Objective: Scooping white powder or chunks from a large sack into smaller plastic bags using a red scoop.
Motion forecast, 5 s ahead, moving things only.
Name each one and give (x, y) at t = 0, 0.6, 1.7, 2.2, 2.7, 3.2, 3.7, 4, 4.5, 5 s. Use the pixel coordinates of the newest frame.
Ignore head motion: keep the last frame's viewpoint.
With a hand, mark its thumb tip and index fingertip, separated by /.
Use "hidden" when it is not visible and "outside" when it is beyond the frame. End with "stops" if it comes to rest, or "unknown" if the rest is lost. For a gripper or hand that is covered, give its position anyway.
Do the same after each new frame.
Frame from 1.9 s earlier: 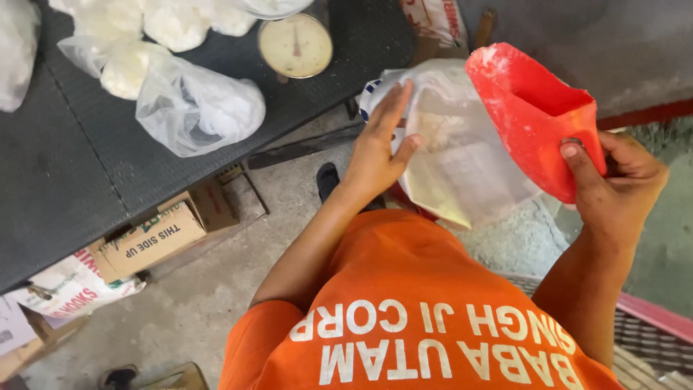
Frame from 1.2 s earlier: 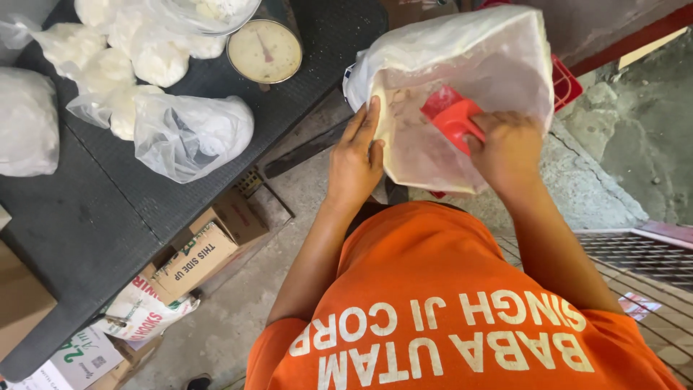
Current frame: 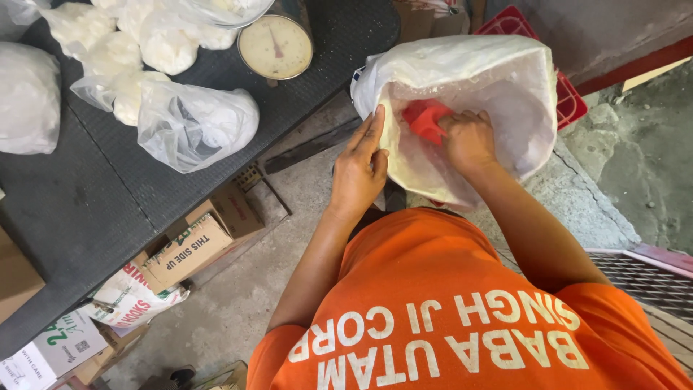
red plastic scoop: (427, 119) (419, 122) (447, 107) (336, 59) (298, 52) (244, 22) (200, 23) (204, 14) (215, 13) (230, 18)
large white woven sack: (460, 117) (455, 118) (400, 162) stops
left hand: (382, 150)/(380, 107) (383, 150)/(381, 107) (314, 126)/(308, 88) (246, 124)/(224, 93) (248, 126)/(225, 93) (276, 116)/(263, 84) (276, 116)/(262, 85) (276, 115)/(260, 83) (273, 114)/(258, 82) (284, 125)/(268, 89)
right hand: (437, 139)/(441, 129) (431, 134)/(436, 123) (491, 133)/(502, 125) (375, 67)/(381, 53) (331, 52)/(335, 34) (275, 18)/outside (226, 18)/outside (226, 7)/outside outside (272, 19)/(266, 4)

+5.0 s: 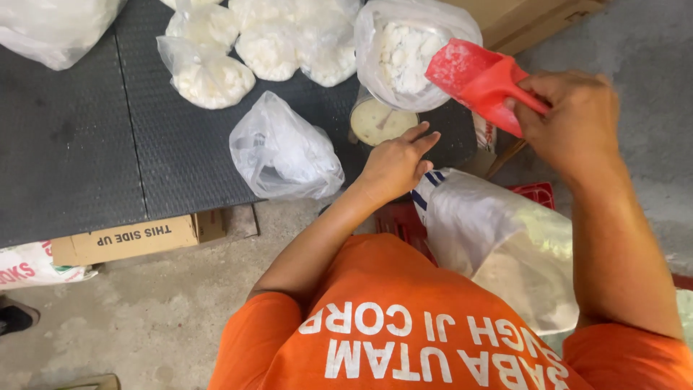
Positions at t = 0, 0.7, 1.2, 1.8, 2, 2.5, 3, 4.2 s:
red plastic scoop: (482, 83) (553, 156) (555, 247) (498, 201) (500, 205) (477, 195) (506, 227) (485, 223)
large white woven sack: (498, 247) (498, 247) (539, 216) (548, 224) (548, 225) (555, 232) (547, 233) (549, 235)
left hand: (427, 167)/(435, 135) (467, 197)/(479, 165) (486, 192)/(503, 146) (473, 191)/(509, 163) (472, 193)/(510, 165) (482, 207)/(522, 179) (478, 209)/(519, 180) (488, 214)/(525, 192)
right hand: (517, 106)/(524, 97) (586, 180)/(598, 175) (587, 272)/(594, 269) (506, 205)/(513, 201) (509, 213)/(516, 209) (478, 192)/(485, 185) (514, 245)/(513, 240) (491, 236)/(498, 232)

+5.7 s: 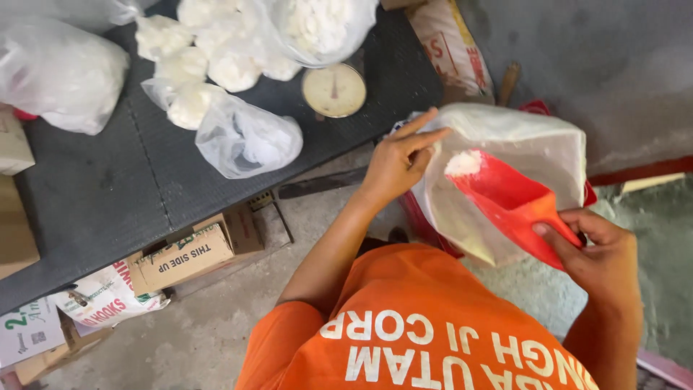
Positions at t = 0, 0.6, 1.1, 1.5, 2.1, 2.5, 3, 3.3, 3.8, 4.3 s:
red plastic scoop: (509, 204) (413, 111) (358, 69) (342, 62) (320, 45) (315, 38) (336, 49) (382, 68) (470, 89) (520, 159)
large white woven sack: (498, 173) (443, 195) (443, 195) (443, 195) (443, 195) (443, 195) (443, 195) (443, 195) (443, 195) (468, 174)
left hand: (426, 150)/(444, 129) (330, 132)/(329, 104) (316, 126)/(310, 98) (328, 128)/(319, 90) (339, 133)/(332, 97) (338, 131)/(331, 97) (342, 131)/(330, 93) (370, 144)/(363, 103) (404, 155)/(404, 116) (434, 165)/(448, 129)
right hand: (541, 228)/(548, 223) (444, 123)/(456, 114) (383, 75)/(393, 61) (370, 71)/(365, 49) (343, 47)/(336, 31) (341, 44)/(340, 31) (375, 58)/(378, 48) (415, 85)/(420, 82) (495, 125)/(507, 122) (543, 190)/(552, 187)

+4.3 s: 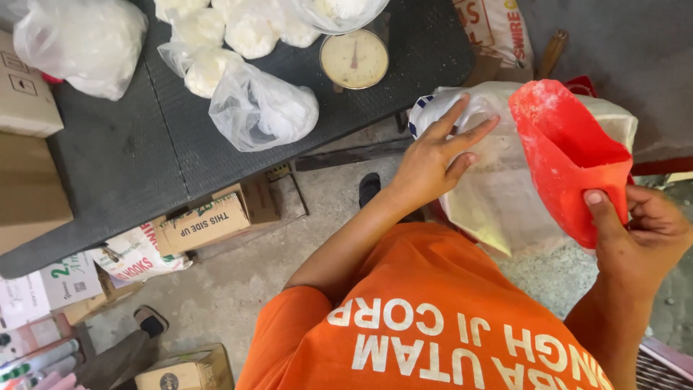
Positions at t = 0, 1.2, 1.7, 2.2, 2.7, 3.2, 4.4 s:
red plastic scoop: (571, 155) (500, 161) (492, 149) (494, 155) (489, 155) (489, 154) (517, 130)
large white woven sack: (509, 168) (542, 159) (553, 159) (553, 164) (559, 164) (554, 164) (467, 188)
left hand: (474, 158)/(496, 121) (464, 172)/(494, 124) (471, 163)/(502, 115) (470, 161)/(499, 110) (471, 164)/(500, 113) (466, 161)/(491, 110) (412, 138)/(426, 105)
right hand: (595, 191)/(605, 187) (507, 181)/(521, 170) (498, 163)/(512, 153) (500, 170)/(513, 161) (496, 167)/(506, 158) (498, 167)/(511, 158) (552, 170)/(565, 163)

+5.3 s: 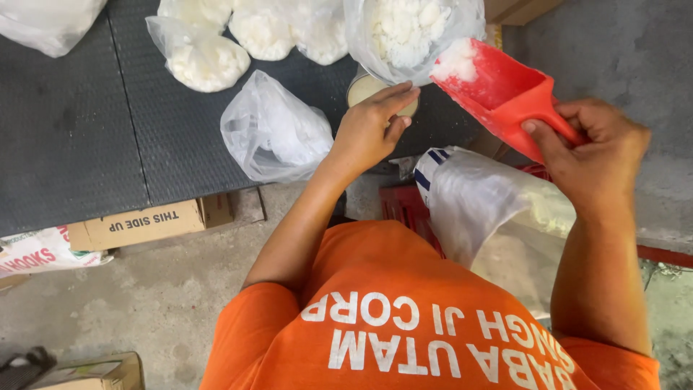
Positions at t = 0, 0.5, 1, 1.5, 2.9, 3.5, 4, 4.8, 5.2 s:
red plastic scoop: (500, 95) (462, 70) (435, 47) (423, 25) (502, 58) (594, 150) (622, 227) (546, 221) (522, 219)
large white woven sack: (498, 222) (498, 222) (498, 222) (498, 222) (498, 222) (498, 222) (543, 214) (621, 253) (585, 244)
left hand: (405, 121)/(417, 90) (396, 126)/(409, 95) (396, 126)/(405, 91) (395, 123)/(401, 88) (416, 137)/(425, 97) (492, 215)/(532, 189) (495, 214)/(522, 170) (552, 242)/(625, 235) (504, 209)/(566, 188)
right hand: (533, 120)/(553, 112) (497, 93)/(514, 80) (459, 67)/(467, 48) (458, 39)/(460, 37) (549, 95)/(560, 76) (612, 181)/(624, 182) (641, 261)/(653, 262) (519, 228)/(528, 225) (530, 232)/(536, 229)

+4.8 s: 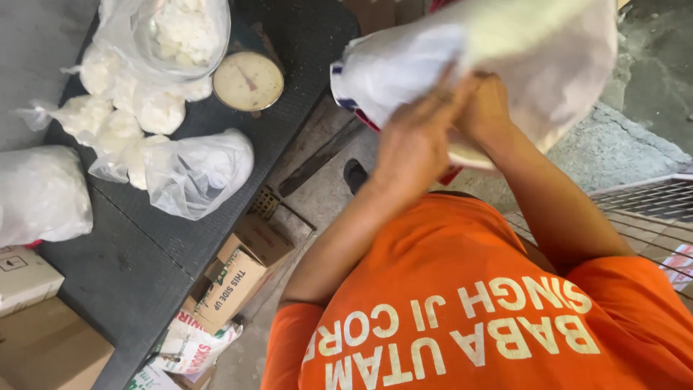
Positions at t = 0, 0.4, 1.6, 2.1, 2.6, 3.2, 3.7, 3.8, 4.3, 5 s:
red plastic scoop: (449, 82) (444, 92) (424, 100) (432, 107) (417, 110) (424, 109) (437, 126) (435, 117) (337, 92) (214, 59)
large white woven sack: (482, 76) (451, 95) (443, 103) (444, 99) (451, 106) (424, 92) (343, 152) (326, 164) (286, 207) (286, 207)
left hand: (424, 119)/(450, 65) (359, 132)/(369, 75) (400, 127)/(419, 106) (375, 133)/(388, 82) (379, 136)/(392, 85) (345, 109)/(347, 51) (324, 112)/(316, 78) (317, 118)/(308, 86) (259, 145)/(249, 120) (227, 146)/(205, 116)
right hand: (440, 106)/(447, 95) (461, 96)/(464, 87) (441, 93)/(441, 81) (450, 123)/(451, 110) (435, 120)/(435, 107) (451, 129)/(458, 119) (486, 157)/(494, 150) (488, 150)/(493, 142) (380, 111)/(392, 99) (243, 51)/(249, 39)

